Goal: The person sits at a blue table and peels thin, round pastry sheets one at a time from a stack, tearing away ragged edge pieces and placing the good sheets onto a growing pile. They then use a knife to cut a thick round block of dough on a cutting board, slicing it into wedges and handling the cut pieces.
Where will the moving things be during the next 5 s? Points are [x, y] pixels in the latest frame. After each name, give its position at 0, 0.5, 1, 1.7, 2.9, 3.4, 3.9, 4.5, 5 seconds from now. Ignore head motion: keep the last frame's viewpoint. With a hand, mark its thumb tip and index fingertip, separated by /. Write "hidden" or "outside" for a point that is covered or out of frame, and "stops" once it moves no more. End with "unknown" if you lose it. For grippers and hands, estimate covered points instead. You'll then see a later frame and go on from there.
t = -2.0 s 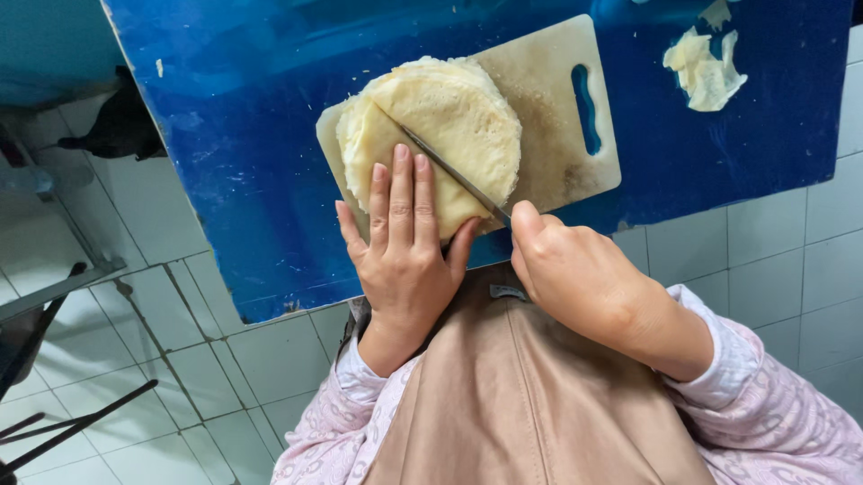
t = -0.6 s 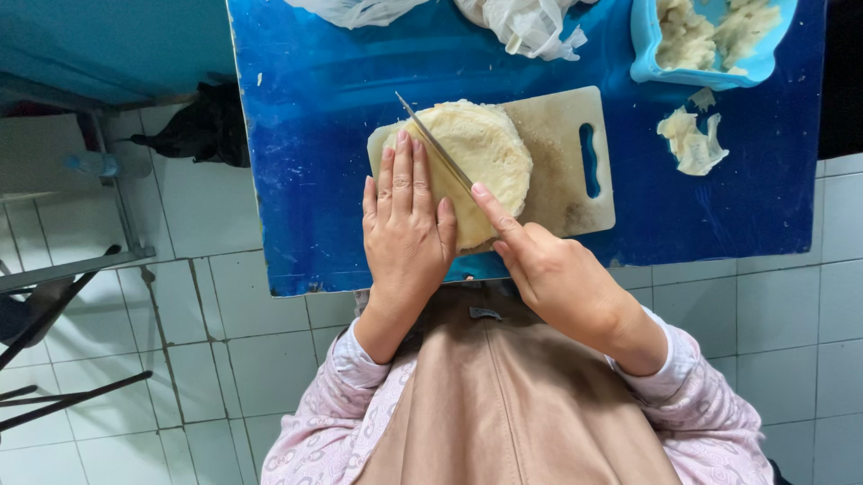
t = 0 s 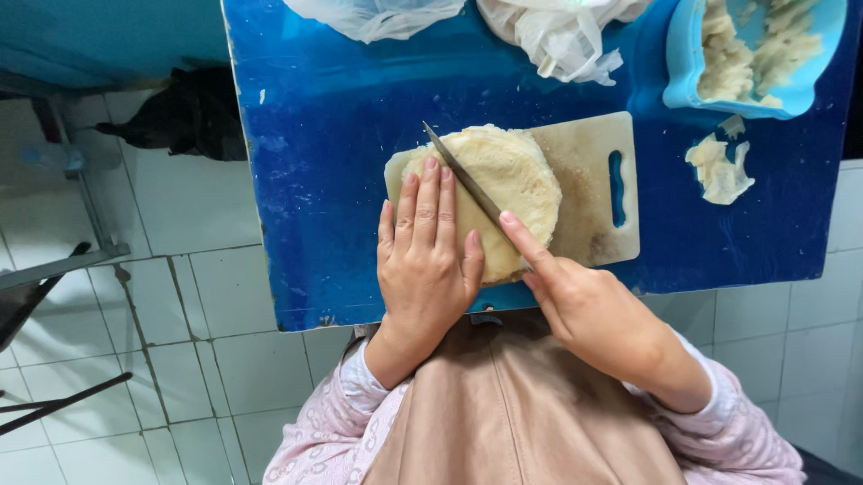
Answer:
knife with green and white handle: [494, 213] [495, 221] [487, 222] [499, 239] [533, 296] [541, 295] [553, 302] [489, 226] [467, 208]
left hand: [471, 232]/[443, 171] [474, 235]/[442, 173] [465, 229]/[432, 169] [477, 225]/[425, 162] [425, 207]/[381, 147] [423, 191]/[387, 147] [408, 169]/[369, 136] [415, 154]/[396, 121] [398, 150]/[388, 136]
right hand: [526, 284]/[510, 211] [523, 287]/[503, 208] [524, 293]/[501, 216] [530, 307]/[511, 231] [564, 365]/[550, 296] [568, 352]/[555, 291] [587, 355]/[570, 297] [513, 278]/[506, 212] [502, 274]/[486, 203]

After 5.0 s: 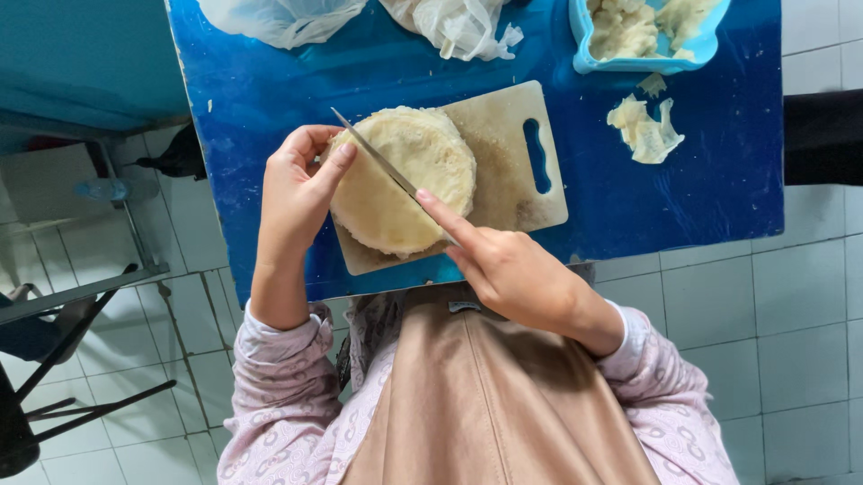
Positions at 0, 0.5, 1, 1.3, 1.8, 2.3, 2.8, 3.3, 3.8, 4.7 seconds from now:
knife with green and white handle: [411, 191] [386, 170] [411, 184] [483, 215] [565, 226] [565, 227] [570, 220] [575, 221] [464, 213] [468, 210]
thick stack of pastry sheets: [403, 179] [403, 179] [403, 179] [403, 179] [427, 154] [428, 156] [418, 168] [473, 164] [452, 190] [445, 183]
half-round stack of pastry sheets: hidden hidden [364, 213] [284, 221] [246, 213] stops
left hand: [353, 146]/[347, 136] [351, 149]/[339, 148] [320, 175]/[301, 165] [235, 185]/[201, 164] [397, 128]/[382, 88] [391, 144]/[376, 108] [403, 166]/[391, 138] [446, 185]/[427, 170] [400, 222]/[384, 180] [516, 46]/outside
right hand: [453, 254]/[427, 186] [433, 227]/[395, 157] [453, 236]/[420, 172] [531, 288]/[509, 214] [583, 284]/[585, 217] [575, 270]/[578, 208] [577, 263]/[580, 202] [579, 265]/[592, 201] [487, 280]/[479, 221] [500, 273]/[483, 214]

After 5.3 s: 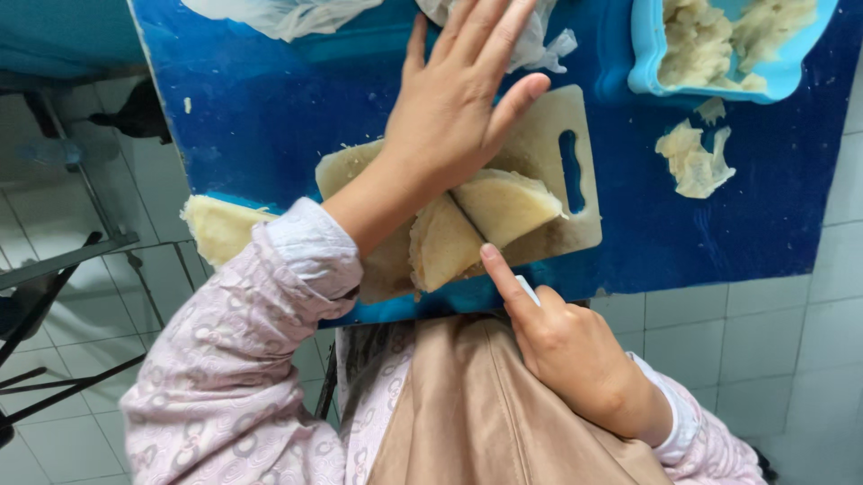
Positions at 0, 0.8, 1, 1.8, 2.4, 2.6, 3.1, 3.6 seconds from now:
knife with green and white handle: [480, 236] [472, 219] [477, 215] [486, 224] [470, 183] [518, 260] [552, 225] [602, 192]
quarter wedge of pastry sheets: hidden hidden hidden hidden hidden [450, 204] [446, 197] [492, 213]
left hand: [542, 84]/outside [534, 68]/outside [539, 50]/outside [465, 237]/[458, 201] [468, 234]/[463, 201] [473, 239]/[464, 203] [457, 204]/[420, 181] [494, 234]/[492, 141]
right hand: [520, 314]/[493, 254] [504, 296]/[490, 229] [500, 284]/[492, 219] [509, 283]/[498, 216] [500, 264]/[492, 197] [530, 312]/[526, 246] [558, 272]/[575, 204] [593, 241]/[629, 172]

